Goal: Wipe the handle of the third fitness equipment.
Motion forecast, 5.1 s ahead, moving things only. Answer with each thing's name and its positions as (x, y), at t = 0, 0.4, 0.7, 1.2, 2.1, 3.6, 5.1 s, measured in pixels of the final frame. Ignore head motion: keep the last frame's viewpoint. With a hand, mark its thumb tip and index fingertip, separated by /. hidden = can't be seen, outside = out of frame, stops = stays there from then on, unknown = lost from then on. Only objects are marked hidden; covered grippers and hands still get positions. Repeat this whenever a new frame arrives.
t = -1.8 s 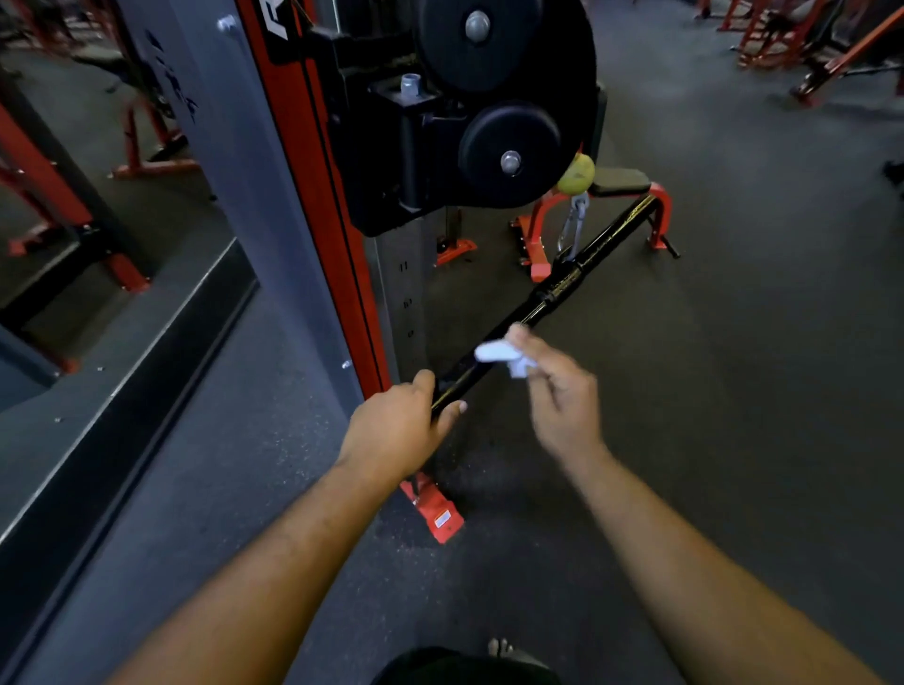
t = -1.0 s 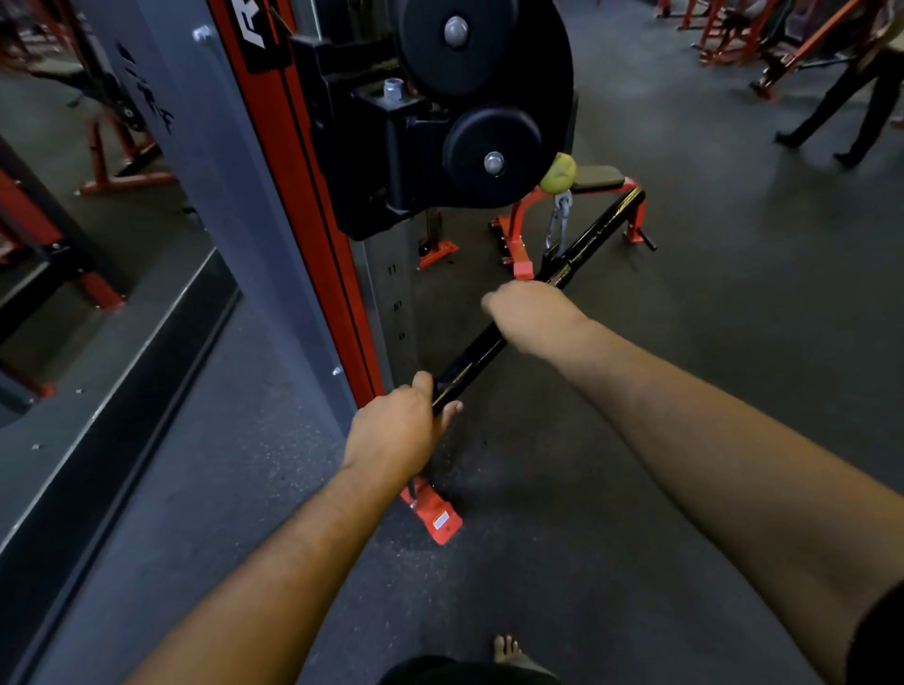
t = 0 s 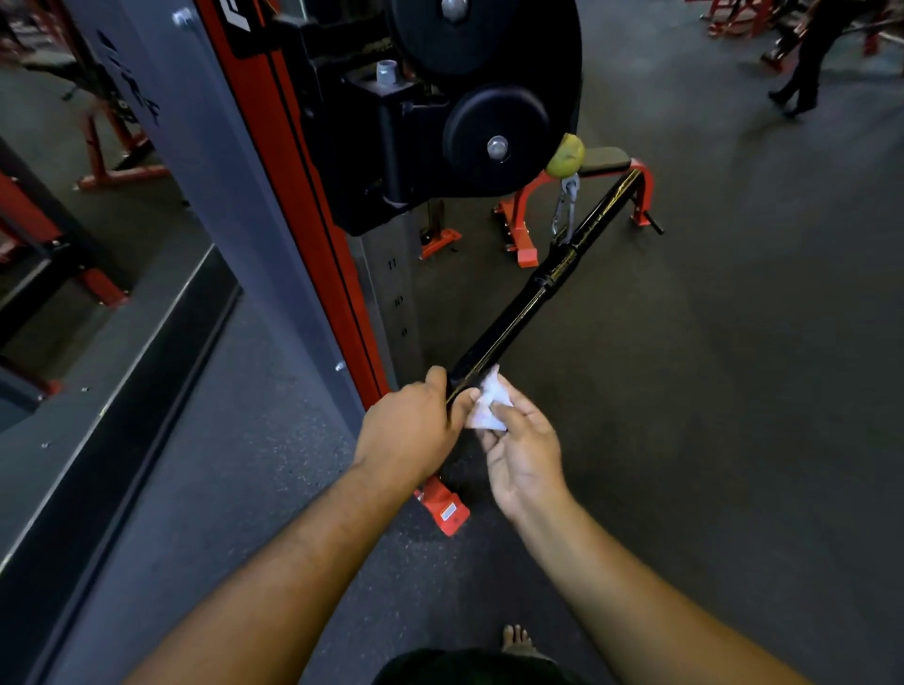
white wipe: (489, 403) (532, 332) (499, 399) (461, 362) (475, 359) (477, 389) (539, 362)
black straight cable bar: (554, 271) (543, 264) (551, 260) (541, 270) (548, 299) (548, 288) (558, 284)
left hand: (470, 386)/(437, 385) (480, 394)/(459, 359) (479, 383)/(449, 344) (402, 380)/(424, 374) (395, 387)/(411, 394) (462, 430)/(441, 417) (477, 424)/(458, 416)
right hand: (490, 407)/(493, 379) (524, 341)/(522, 317) (497, 405)/(493, 378) (469, 410)/(447, 380) (506, 375)/(485, 338) (495, 434)/(463, 402) (534, 373)/(534, 350)

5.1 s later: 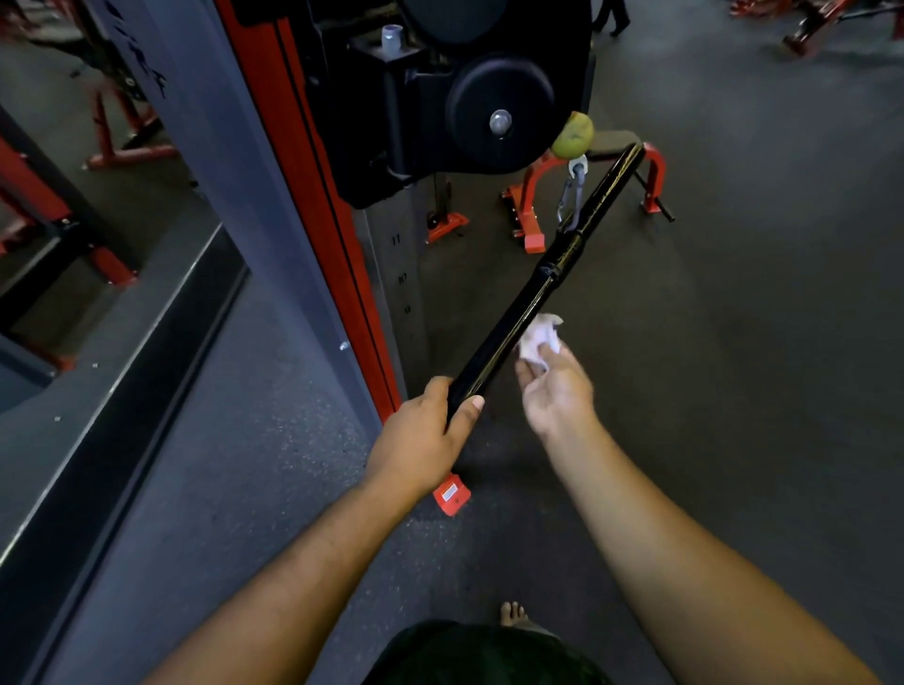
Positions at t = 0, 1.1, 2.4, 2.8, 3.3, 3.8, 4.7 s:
white wipe: (540, 339) (441, 374) (490, 369) (471, 366) (515, 297) (562, 298) (516, 308)
black straight cable bar: (559, 258) (550, 262) (554, 254) (544, 247) (561, 242) (570, 239) (558, 233)
left hand: (475, 396)/(457, 389) (458, 400)/(433, 385) (435, 362)/(487, 389) (439, 347)/(486, 373) (455, 341)/(484, 371) (477, 364)/(467, 348) (478, 358)/(464, 349)
right hand: (534, 350)/(535, 327) (458, 379)/(429, 375) (525, 393)/(503, 363) (484, 418)/(458, 390) (513, 342)/(493, 314) (568, 309)/(576, 286) (519, 348)/(511, 314)

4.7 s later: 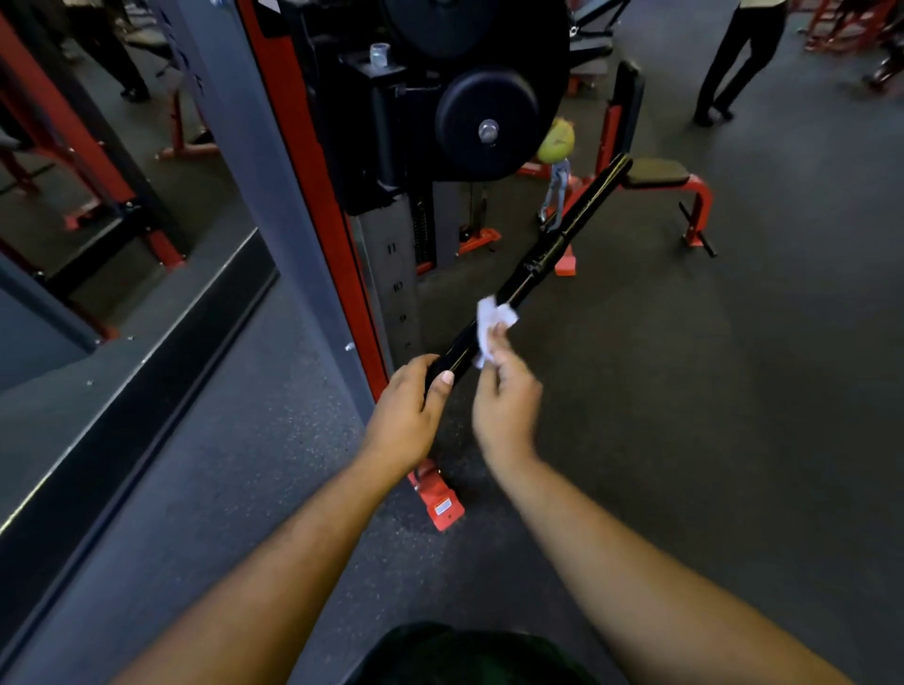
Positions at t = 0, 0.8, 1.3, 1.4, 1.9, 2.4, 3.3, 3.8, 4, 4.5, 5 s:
white wipe: (493, 326) (422, 345) (436, 347) (418, 359) (467, 360) (483, 342) (494, 383) (444, 336) (512, 266) (561, 263) (524, 267)
left hand: (446, 373)/(439, 361) (434, 383)/(430, 364) (440, 384)/(401, 330) (441, 385)/(398, 330) (439, 374)/(435, 345) (454, 377)/(446, 336) (456, 370)/(445, 334) (453, 376)/(453, 348) (460, 373)/(452, 338) (478, 366)/(459, 320) (502, 331)/(491, 286)
right hand: (491, 367)/(487, 332) (449, 389)/(413, 362) (454, 340)/(416, 320) (444, 356)/(403, 338) (473, 397)/(461, 350) (481, 355)/(487, 326) (499, 398)/(503, 361) (479, 374)/(447, 345) (546, 296)/(522, 263) (586, 288)/(576, 250) (539, 302)/(521, 265)

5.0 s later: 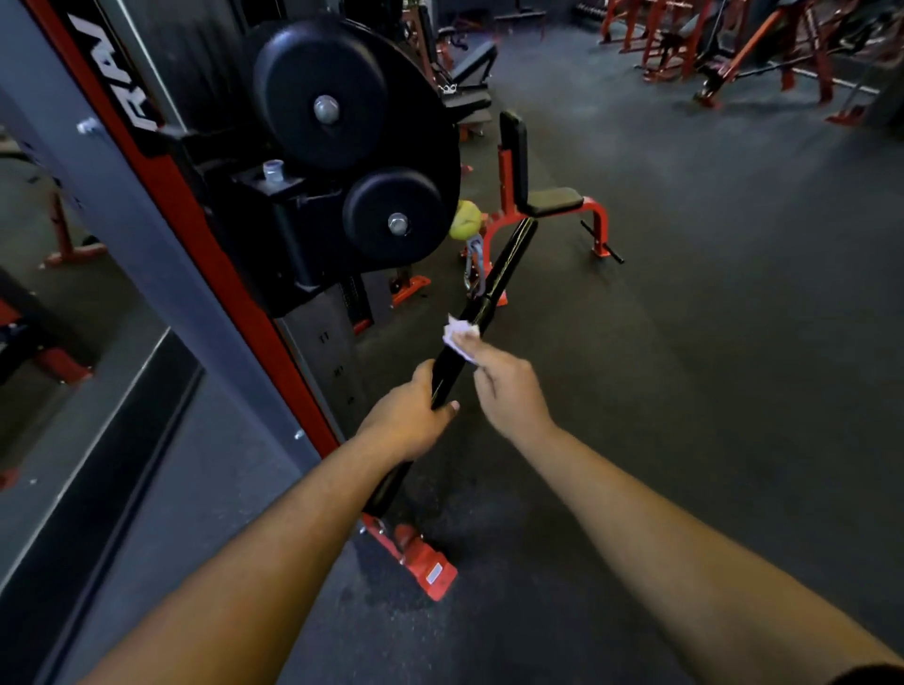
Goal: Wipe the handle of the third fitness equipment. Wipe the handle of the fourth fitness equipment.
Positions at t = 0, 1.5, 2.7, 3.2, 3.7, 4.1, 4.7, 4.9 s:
white wipe: (460, 336) (706, 280) (614, 199) (514, 156) (444, 141) (365, 105) (415, 168) (398, 121)
black straight cable bar: (475, 319) (496, 321) stops
left hand: (454, 402)/(433, 358) (681, 307)/(656, 273) (612, 207)/(585, 192) (523, 166)/(489, 146) (443, 113)/(408, 89) (416, 113)/(376, 70) (379, 85)/(326, 26) (379, 86)/(325, 19)
right hand: (482, 366)/(458, 334) (724, 276)/(710, 260) (619, 193)/(605, 189) (515, 149)/(501, 143) (436, 138)/(433, 116) (370, 104)/(349, 89) (425, 155)/(398, 172) (402, 84)/(360, 100)

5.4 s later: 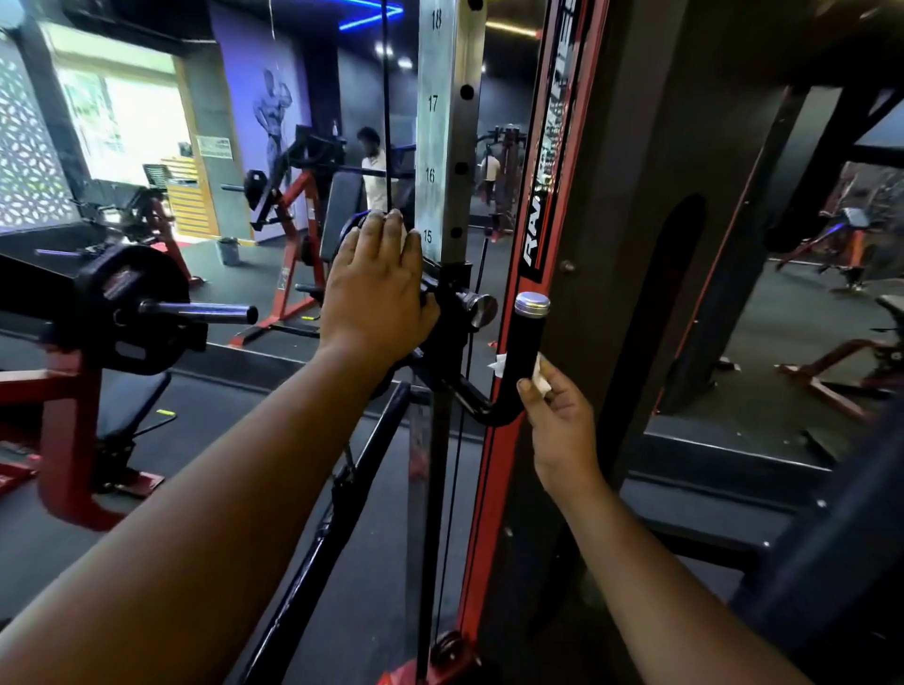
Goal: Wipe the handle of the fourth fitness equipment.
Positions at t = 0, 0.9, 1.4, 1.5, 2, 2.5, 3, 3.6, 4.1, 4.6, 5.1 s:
white wipe: (534, 376) (502, 391) hidden hidden hidden (468, 406) (477, 382) (497, 424) (515, 461) (505, 413) (533, 391)
right hand: (522, 384)/(529, 354) (516, 371)/(494, 352) (466, 399)/(454, 393) (461, 365)/(453, 367) (468, 401)/(463, 400) (466, 439)/(461, 437) (469, 425)/(471, 422) (523, 364)/(498, 348) (531, 451)/(507, 440) (511, 402)/(495, 393) (524, 427)/(531, 386)

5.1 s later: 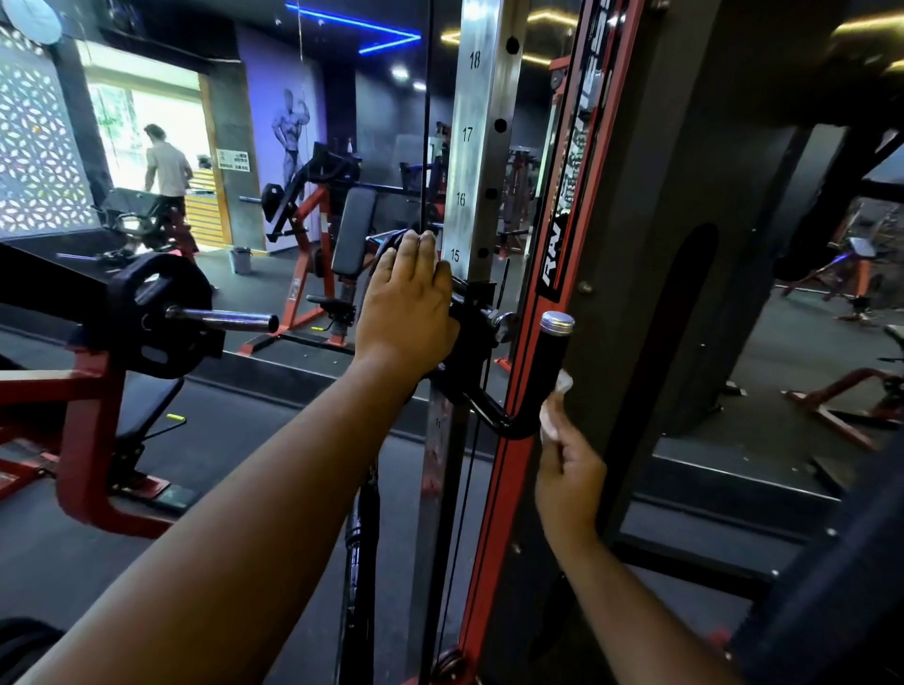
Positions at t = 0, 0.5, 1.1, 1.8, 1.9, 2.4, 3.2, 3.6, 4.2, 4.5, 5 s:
white wipe: (555, 405) (533, 386) (503, 411) (497, 426) (489, 449) (649, 575) outside outside outside outside outside
left hand: (454, 306)/(433, 248) (454, 306)/(434, 250) (447, 305)/(432, 247) (435, 318)/(434, 265) (438, 333)/(440, 280) (601, 530)/(596, 501) outside outside outside outside outside
right hand: (545, 439)/(553, 401) (544, 441)/(519, 415) (512, 453)/(495, 441) (506, 448)/(499, 434) (523, 454)/(508, 440) (676, 557)/(663, 562) outside outside outside outside outside

